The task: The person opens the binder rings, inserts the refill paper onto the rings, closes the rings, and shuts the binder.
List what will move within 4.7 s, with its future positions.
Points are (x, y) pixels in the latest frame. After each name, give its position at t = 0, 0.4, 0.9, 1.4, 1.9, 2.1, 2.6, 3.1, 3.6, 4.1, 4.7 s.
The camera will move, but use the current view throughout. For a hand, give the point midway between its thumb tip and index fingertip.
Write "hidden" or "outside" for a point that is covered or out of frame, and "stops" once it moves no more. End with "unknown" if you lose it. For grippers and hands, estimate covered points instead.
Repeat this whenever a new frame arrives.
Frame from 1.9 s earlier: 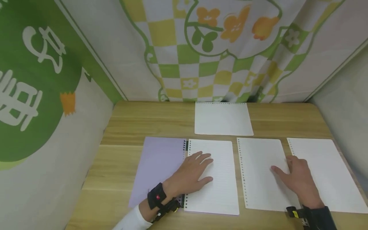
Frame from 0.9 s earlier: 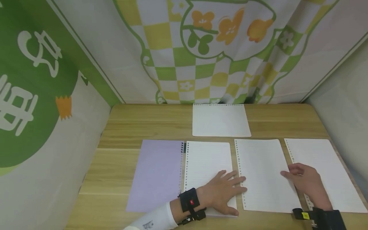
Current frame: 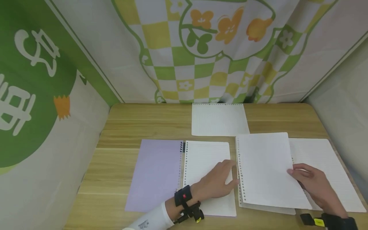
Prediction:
white punched refill sheet: (269, 169) (246, 174) (225, 174) (212, 174) stops
left hand: (232, 170) (214, 162) (195, 163) (182, 162) (184, 160) (184, 159) (184, 163) (182, 177) (183, 184) (182, 184) unknown
right hand: (281, 166) (258, 170) (236, 165) (224, 165) (221, 166) (222, 166) (222, 165) (221, 167) (221, 168) (222, 172) (229, 170)

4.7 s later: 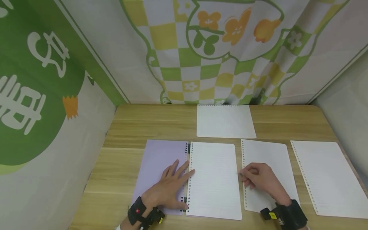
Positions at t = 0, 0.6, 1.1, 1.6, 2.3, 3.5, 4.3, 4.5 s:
white punched refill sheet: (268, 177) (269, 177) (269, 176) (269, 176) (275, 169) (227, 174) (216, 174) (216, 174)
right hand: (235, 172) (270, 164) (278, 164) (283, 163) (288, 161) (238, 165) (226, 166) (227, 165)

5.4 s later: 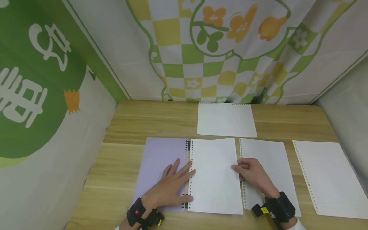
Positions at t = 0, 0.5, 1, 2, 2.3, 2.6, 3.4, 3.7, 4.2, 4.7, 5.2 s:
white punched refill sheet: (267, 175) (267, 175) (267, 175) (266, 175) (269, 174) (271, 172) (236, 174) (224, 173) (215, 173) stops
right hand: (226, 165) (235, 166) (259, 167) (282, 170) (283, 170) (281, 170) (248, 168) (236, 167) (227, 167) stops

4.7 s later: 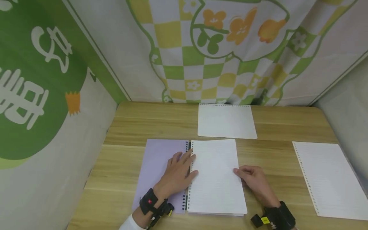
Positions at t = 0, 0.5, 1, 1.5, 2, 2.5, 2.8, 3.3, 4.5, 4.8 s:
white punched refill sheet: (330, 179) (330, 179) (330, 179) (330, 179) (330, 179) (330, 179) (329, 180) (313, 179) (287, 180) (276, 178)
left hand: (191, 161) (191, 176) (190, 186) (188, 190) (189, 189) (190, 187) (215, 178) (265, 188) (259, 197) (247, 195)
right hand: (228, 170) (228, 170) (227, 170) (230, 170) (275, 161) (302, 165) (298, 166) (288, 168) (296, 170) (286, 169)

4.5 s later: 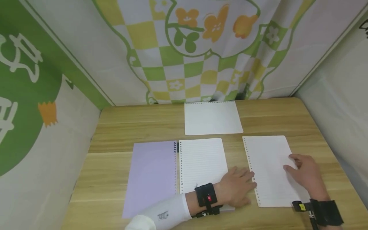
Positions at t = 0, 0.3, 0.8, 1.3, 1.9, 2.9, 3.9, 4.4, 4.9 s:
white punched refill sheet: (273, 171) (262, 170) (256, 170) (257, 170) (262, 163) (220, 171) (204, 173) stops
left hand: (248, 191) (236, 190) (229, 191) (230, 190) (226, 167) (189, 167) (178, 157) (178, 157) (178, 167)
right hand: (281, 160) (272, 160) (269, 158) (272, 160) (273, 160) (231, 163) (217, 165) stops

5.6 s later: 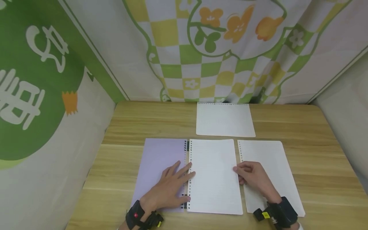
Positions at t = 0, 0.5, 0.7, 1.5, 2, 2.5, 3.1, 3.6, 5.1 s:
white punched refill sheet: (269, 177) (269, 177) (269, 177) (267, 176) (268, 176) (270, 175) (274, 170) (253, 172) (214, 173)
left hand: (188, 183) (187, 184) (187, 184) (239, 192) (241, 196) (239, 194) (236, 168) (221, 164) (188, 157)
right hand: (228, 167) (229, 168) (236, 166) (278, 171) (282, 170) (288, 170) (285, 172) (266, 170) (226, 167)

